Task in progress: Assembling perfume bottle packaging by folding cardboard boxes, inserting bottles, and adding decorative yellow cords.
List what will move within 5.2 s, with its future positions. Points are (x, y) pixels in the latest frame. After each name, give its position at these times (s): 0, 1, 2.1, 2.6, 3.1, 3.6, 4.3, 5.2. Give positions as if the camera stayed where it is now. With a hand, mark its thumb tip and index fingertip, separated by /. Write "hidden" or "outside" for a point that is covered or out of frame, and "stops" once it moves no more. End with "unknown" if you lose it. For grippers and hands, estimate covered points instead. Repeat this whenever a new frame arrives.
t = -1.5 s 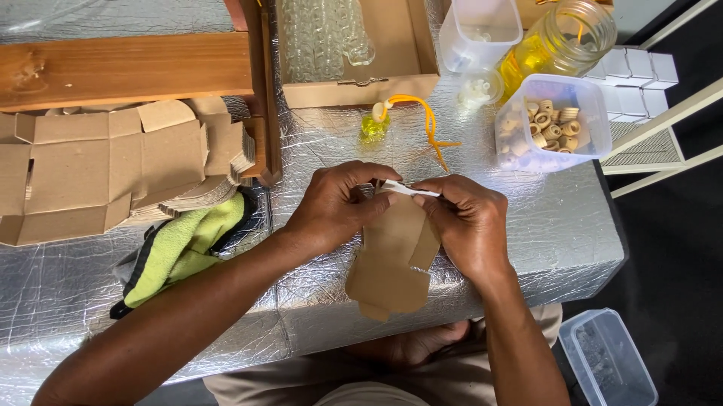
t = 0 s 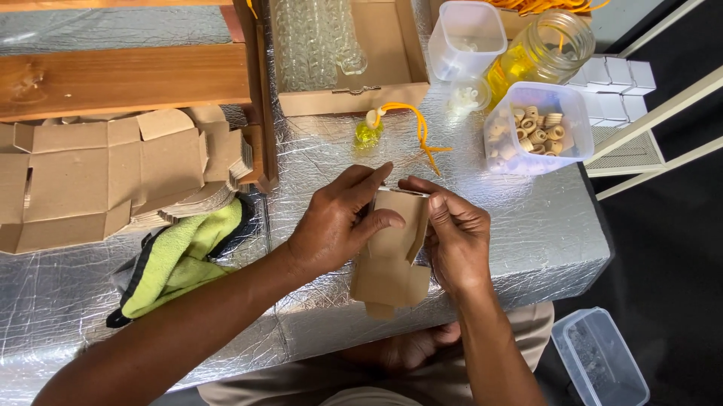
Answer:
small white and brown folding box: (393, 246) (399, 196) (397, 186) (396, 189) (394, 192) (391, 198) (384, 195) (400, 196)
yellow perfume bottle with cord: (367, 132) (367, 132) (367, 132) (367, 132) (373, 132) (391, 177) (378, 193) (374, 190)
left hand: (401, 216)/(390, 169) (362, 175)/(359, 158) (381, 184)/(372, 158) (388, 188)/(373, 164) (398, 203)/(378, 163) (405, 221)/(381, 169) (402, 205)/(384, 170) (393, 198)/(380, 169)
right hand: (433, 192)/(416, 175) (400, 239)/(407, 222) (394, 215)/(417, 164) (426, 147)/(428, 114) (365, 122)/(379, 112) (390, 157)/(397, 153) (391, 173)/(393, 169) (421, 164)/(424, 162)

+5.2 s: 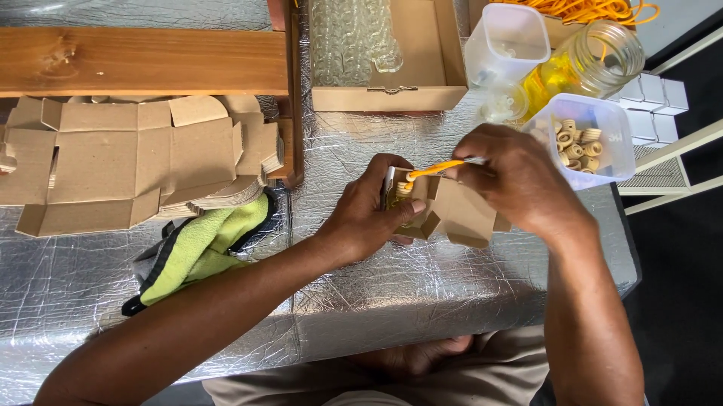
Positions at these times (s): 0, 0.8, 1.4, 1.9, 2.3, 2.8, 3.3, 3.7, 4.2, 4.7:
small white and brown folding box: (429, 203) (417, 206) (412, 205) (421, 202) (428, 196) stops
yellow perfume bottle with cord: (401, 194) (399, 194) (402, 200) (403, 204) (405, 206) stops
left hand: (423, 205)/(410, 174) (422, 204)/(407, 175) (419, 214)/(412, 171) (404, 186)/(408, 168) (410, 183)/(412, 167) (405, 187)/(409, 166) (408, 188)/(410, 166) (408, 191)/(411, 169) (402, 196)/(407, 169) (401, 192)/(405, 169)
right hand: (453, 172)/(457, 169) (426, 167)/(423, 166) (417, 186)/(413, 188) (438, 197)/(434, 185) (431, 218)/(423, 210) (436, 198)/(426, 182) (453, 217)/(448, 199) (447, 225)/(447, 208) (456, 211)/(456, 215) (438, 229)/(436, 226)

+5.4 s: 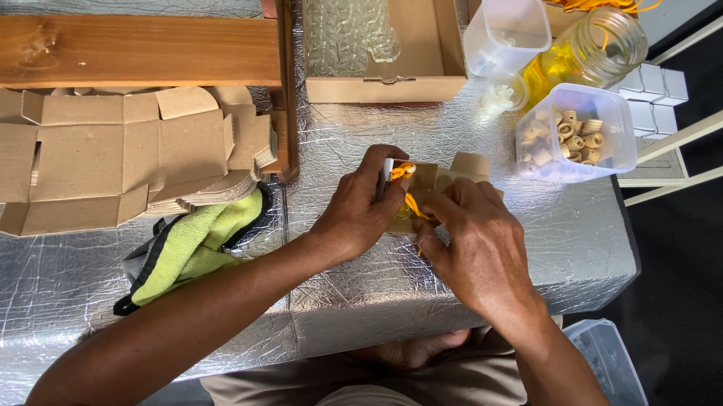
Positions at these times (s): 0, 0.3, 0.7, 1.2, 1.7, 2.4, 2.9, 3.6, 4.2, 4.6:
left hand: (403, 181)/(406, 162) (398, 178)/(402, 161) (396, 179)/(401, 159) (397, 176)/(398, 162) (399, 176)/(401, 161) (401, 179)/(403, 162) (393, 177)/(396, 152) (388, 172)/(393, 152) stops
right hand: (427, 223)/(419, 197) (407, 219)/(409, 209) (411, 218)/(406, 212) (409, 220)/(405, 225) (412, 237)/(400, 229) (427, 202)/(431, 197) (429, 213)/(420, 197) (410, 225)/(470, 146) (407, 232)/(438, 134) (403, 228)/(436, 141)

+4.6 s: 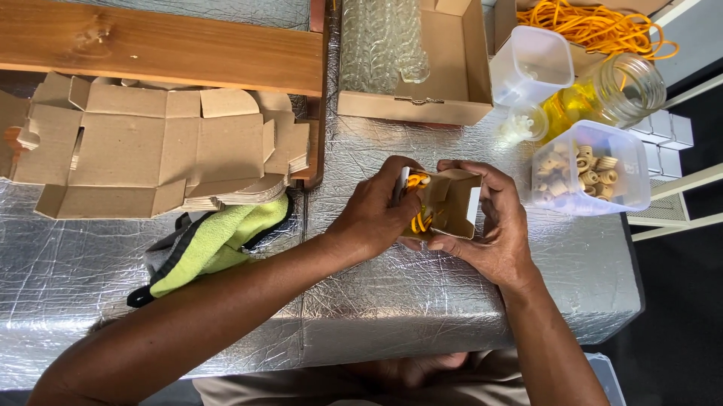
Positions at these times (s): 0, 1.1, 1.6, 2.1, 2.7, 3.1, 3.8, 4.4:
small white and brown folding box: (441, 203) (442, 207) (443, 209) (434, 209) (432, 209) (430, 208) (434, 189) (432, 134)
left hand: (415, 188)/(417, 167) (419, 198)/(423, 173) (421, 194)/(423, 171) (423, 201)/(426, 180) (430, 205)/(430, 177) (420, 216)/(427, 181) (439, 220)/(428, 166) (389, 143)/(404, 103)
right hand: (424, 245)/(465, 163) (432, 252)/(463, 175) (440, 252)/(471, 174) (433, 251)/(458, 173) (425, 249)/(445, 170) (422, 252)/(442, 175) (433, 230)/(465, 162) (402, 175)/(474, 92)

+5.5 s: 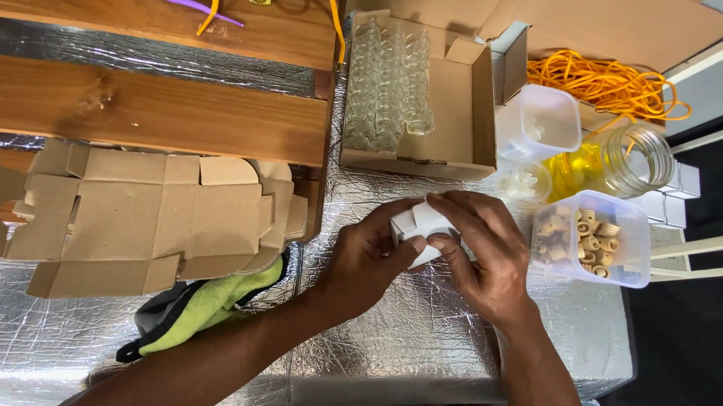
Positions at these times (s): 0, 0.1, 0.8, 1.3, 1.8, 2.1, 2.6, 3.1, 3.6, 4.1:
small white and brown folding box: (424, 231) (426, 228) (422, 216) (416, 217) (417, 219) (431, 231) (425, 232) (414, 236) (418, 247) (413, 253)
left hand: (424, 246)/(424, 205) (421, 250)/(421, 205) (405, 220)/(420, 197) (405, 220)/(418, 198) (433, 253)/(425, 206) (425, 245)/(434, 212) (419, 243)/(410, 219) (417, 234)/(399, 201) (407, 225)/(411, 199) (397, 229)/(404, 207)
right hand: (430, 237)/(433, 197) (435, 236)/(436, 197) (437, 229)/(435, 205) (436, 227)/(428, 206) (446, 222)/(430, 208) (436, 234)/(438, 197) (397, 279)/(454, 177) (405, 258)/(430, 201) (390, 268)/(422, 207) (390, 275)/(425, 212)

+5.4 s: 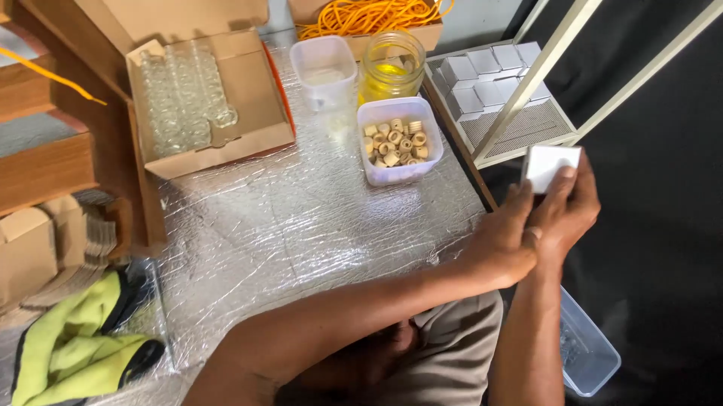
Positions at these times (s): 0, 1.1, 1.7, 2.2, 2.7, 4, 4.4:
small white and brown folding box: (551, 169) (474, 90) (476, 90) (472, 94) stops
flat brown cardboard box blank: (20, 259) (20, 259) (20, 259) (20, 259) (20, 259) outside (184, 273)
left hand: (536, 231)/(526, 181) (562, 225)/(554, 183) (562, 228)/(560, 192) (576, 275)/(592, 257) (356, 210)/(365, 207) outside (192, 331)/(200, 313)
right hand: (572, 168)/(578, 149) (487, 89)/(482, 99) (496, 94)/(496, 95) (582, 112)/(569, 124) (543, 148)/(534, 139) (37, 303)/outside (225, 248)/(209, 205)

